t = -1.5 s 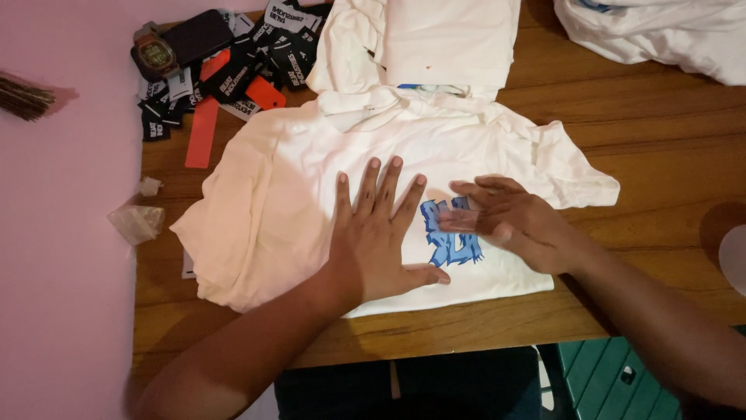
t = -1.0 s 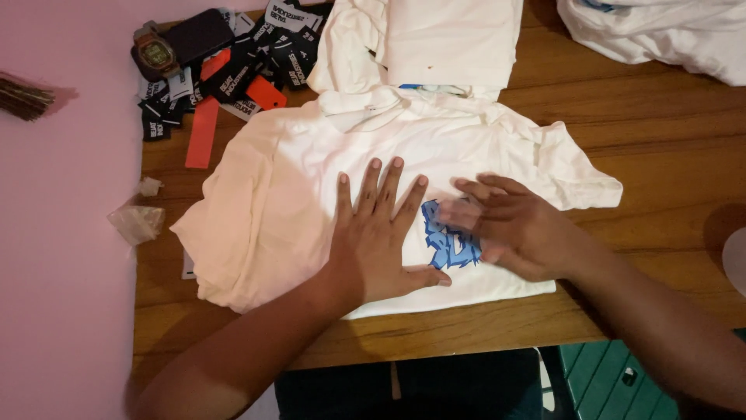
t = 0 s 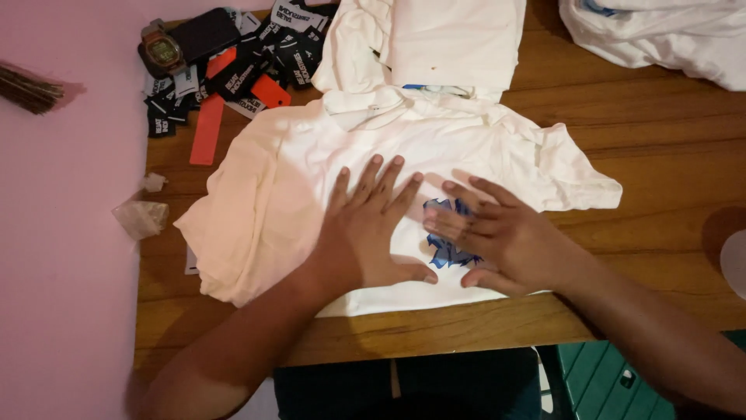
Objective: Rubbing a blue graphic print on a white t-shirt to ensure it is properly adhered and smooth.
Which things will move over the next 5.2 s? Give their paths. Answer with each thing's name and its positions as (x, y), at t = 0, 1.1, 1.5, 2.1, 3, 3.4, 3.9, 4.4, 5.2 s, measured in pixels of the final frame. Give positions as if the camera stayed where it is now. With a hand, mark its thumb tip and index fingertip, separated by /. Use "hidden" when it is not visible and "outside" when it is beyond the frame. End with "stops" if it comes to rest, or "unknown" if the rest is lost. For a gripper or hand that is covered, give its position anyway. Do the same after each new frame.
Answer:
left hand: (438, 281)/(419, 173) (434, 284)/(401, 162) (434, 281)/(404, 165) (434, 280)/(404, 163) (430, 287)/(423, 175) (431, 289)/(423, 175) (433, 288)/(422, 175) (444, 296)/(433, 184) (439, 302)/(434, 186)
right hand: (459, 284)/(428, 228) (439, 255)/(416, 207) (433, 263)/(415, 212) (500, 180)/(433, 187) (467, 266)/(423, 233) (492, 219)/(428, 227) (498, 220)/(438, 228) (459, 306)/(426, 251) (511, 268)/(448, 251)

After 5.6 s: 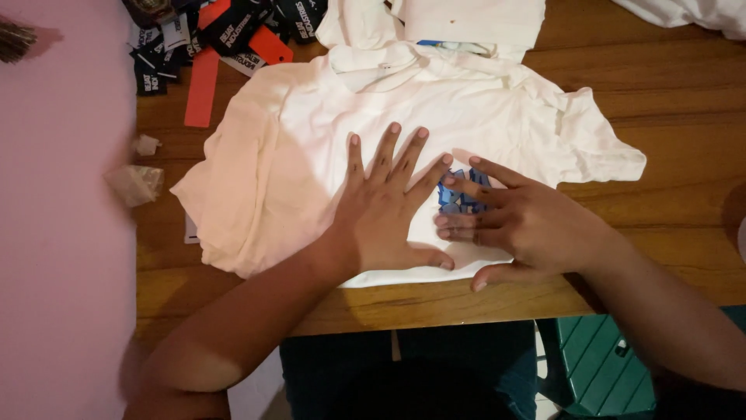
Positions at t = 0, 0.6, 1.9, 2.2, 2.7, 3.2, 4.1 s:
left hand: (457, 267)/(449, 155) (463, 276)/(449, 155) (462, 281)/(462, 163) (461, 283)/(463, 164) (465, 280)/(467, 166) (460, 283)/(467, 167) (469, 268)/(483, 178)
right hand: (470, 290)/(440, 230) (521, 243)/(455, 226) (519, 274)/(461, 226) (542, 277)/(483, 223) (465, 303)/(455, 237) (550, 271)/(486, 223) (503, 291)/(472, 237)

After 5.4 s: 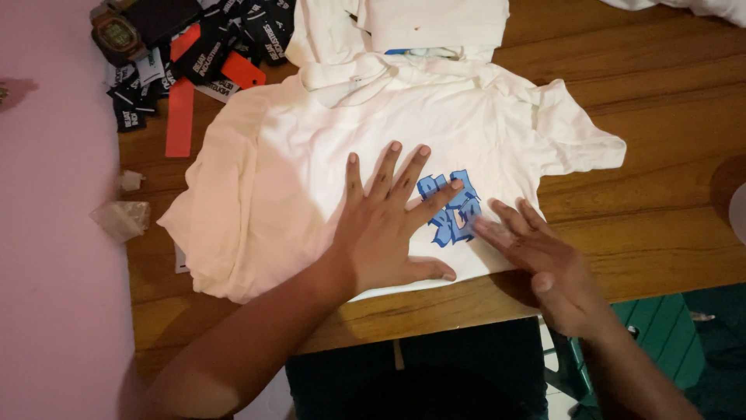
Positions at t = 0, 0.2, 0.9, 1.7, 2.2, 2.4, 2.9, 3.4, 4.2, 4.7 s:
left hand: (455, 277)/(461, 181) (456, 278)/(461, 181) (458, 274)/(460, 181) (456, 278)/(459, 180) (459, 274)/(437, 164) (456, 276)/(437, 163) (455, 276)/(436, 162) (458, 274)/(437, 163) (457, 278)/(438, 162) (440, 283)/(430, 162)
right hand: (542, 281)/(477, 229) (557, 274)/(483, 225) (477, 294)/(471, 235) (550, 252)/(524, 213) (458, 287)/(453, 229) (493, 279)/(458, 225) (564, 250)/(485, 212) (465, 276)/(471, 219) (565, 264)/(535, 203) (436, 299)/(435, 232)

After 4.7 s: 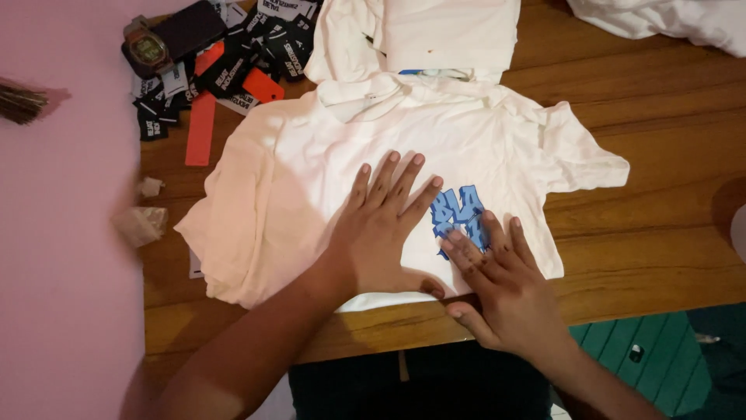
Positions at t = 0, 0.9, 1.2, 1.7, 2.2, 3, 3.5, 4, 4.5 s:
right hand: (445, 309)/(444, 244) (446, 309)/(446, 236) (449, 299)/(442, 237) (527, 274)/(466, 225) (515, 289)/(482, 212) (444, 272)/(432, 229) (494, 256)/(483, 205) (453, 280)/(456, 225) (566, 233)/(491, 215)

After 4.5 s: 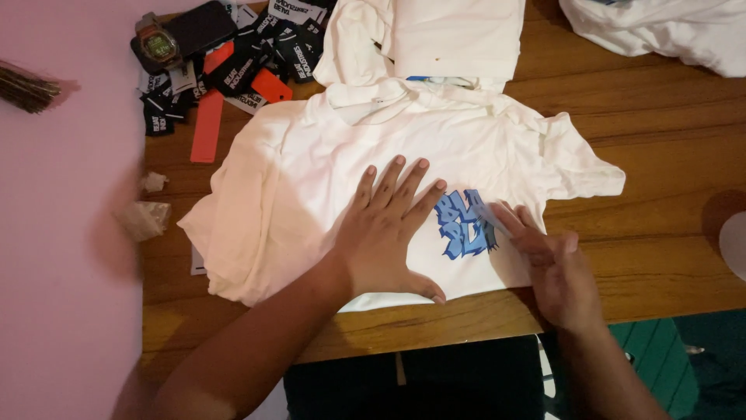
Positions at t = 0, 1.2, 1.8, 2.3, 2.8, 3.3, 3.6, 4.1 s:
left hand: (446, 303)/(443, 181) (445, 304)/(443, 181) (446, 302)/(444, 181) (444, 304)/(443, 181) (448, 290)/(430, 174) (441, 280)/(422, 170) (440, 283)/(428, 173) (439, 291)/(428, 172)
right hand: (569, 237)/(494, 219) (577, 249)/(539, 230) (469, 273)/(480, 221) (591, 232)/(519, 217) (465, 287)/(463, 216) (429, 290)/(434, 221) (435, 280)/(435, 222) (503, 245)/(452, 213)

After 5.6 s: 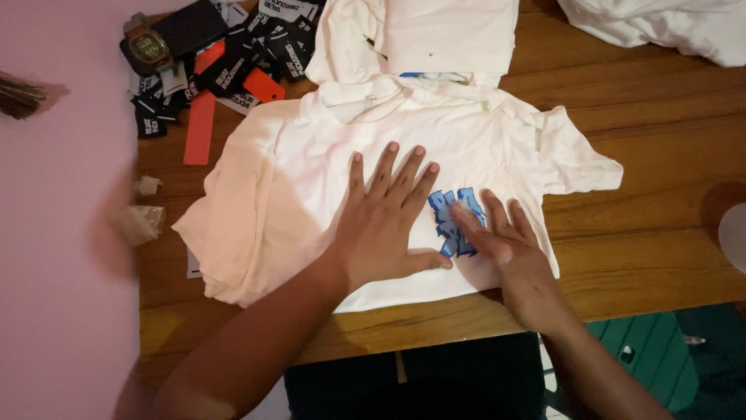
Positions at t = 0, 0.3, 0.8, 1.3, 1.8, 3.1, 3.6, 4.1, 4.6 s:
left hand: (452, 262)/(435, 165) (453, 263)/(435, 166) (453, 264)/(435, 166) (449, 258)/(436, 166) (453, 264)/(435, 166) (439, 265)/(421, 163) stops
right hand: (493, 244)/(451, 213) (539, 235)/(466, 211) (497, 263)/(488, 199) (457, 264)/(464, 209) (544, 230)/(486, 202) (428, 269)/(435, 206) (429, 267)/(428, 207) (513, 212)/(445, 200) (527, 229)/(450, 197)

